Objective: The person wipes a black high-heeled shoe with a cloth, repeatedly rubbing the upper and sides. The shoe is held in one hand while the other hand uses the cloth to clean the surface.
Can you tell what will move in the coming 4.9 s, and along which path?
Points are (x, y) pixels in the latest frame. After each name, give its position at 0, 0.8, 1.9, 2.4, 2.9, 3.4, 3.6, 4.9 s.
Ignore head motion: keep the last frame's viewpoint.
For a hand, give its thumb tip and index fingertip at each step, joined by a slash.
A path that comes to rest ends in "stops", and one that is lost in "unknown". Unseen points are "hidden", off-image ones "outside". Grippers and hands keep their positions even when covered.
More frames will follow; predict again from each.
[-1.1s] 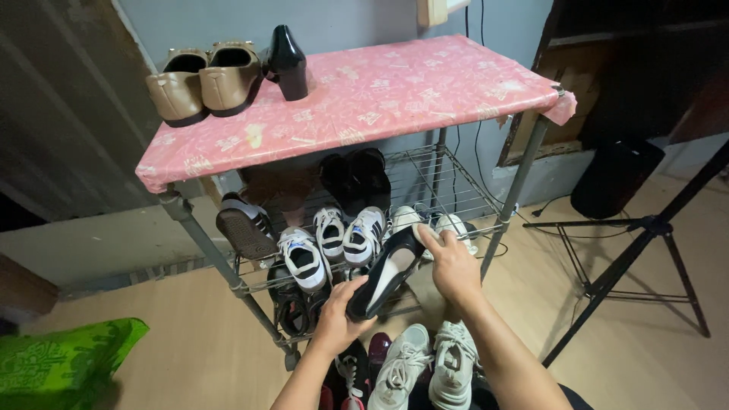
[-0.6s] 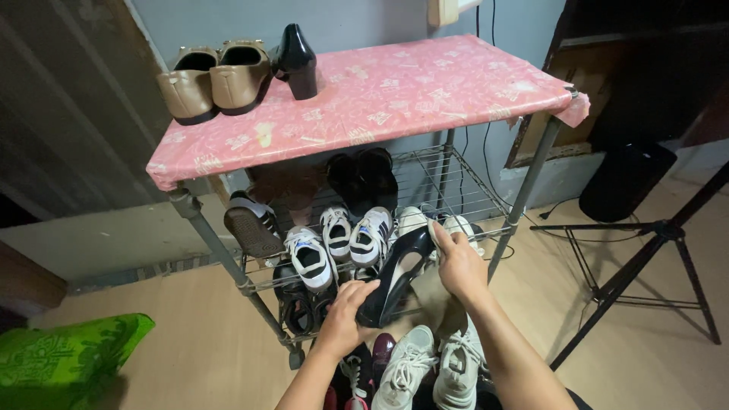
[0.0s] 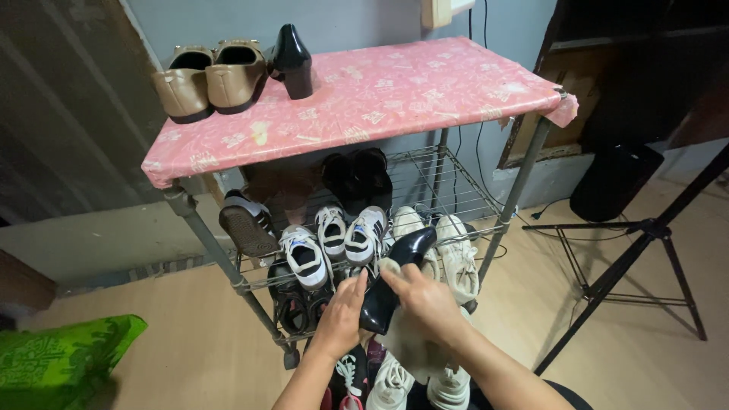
black high-heeled shoe: (393, 274) (395, 287) (390, 282) (379, 259) stops
beige cleaning cloth: (410, 335) (449, 302) (430, 291) (422, 301) (392, 334) (421, 307) (399, 330) (410, 308)
left hand: (359, 315)/(364, 273) (350, 317)/(382, 293) (345, 316)/(377, 285) (365, 293)/(359, 283) (371, 292)/(359, 273) (372, 290)/(361, 277) (372, 289)/(359, 271) (378, 293)/(363, 268)
right hand: (406, 290)/(385, 268) (452, 257)/(435, 236) (436, 259)/(423, 231) (429, 261)/(422, 231) (394, 300)/(372, 278) (417, 265)/(409, 241) (396, 289)/(378, 270) (410, 275)/(391, 253)

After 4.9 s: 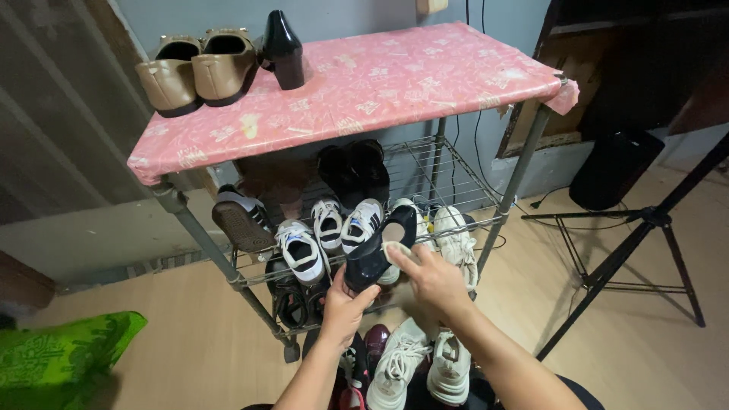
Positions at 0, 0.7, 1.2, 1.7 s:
beige cleaning cloth: (410, 302) (399, 317) (398, 313) (390, 322)
left hand: (377, 287)/(361, 262) (380, 287)/(366, 262) (372, 276)/(364, 262) (362, 275)/(361, 263)
right hand: (410, 268)/(390, 247) (402, 282)/(376, 264) (399, 281)/(379, 259) (377, 267)/(387, 279)

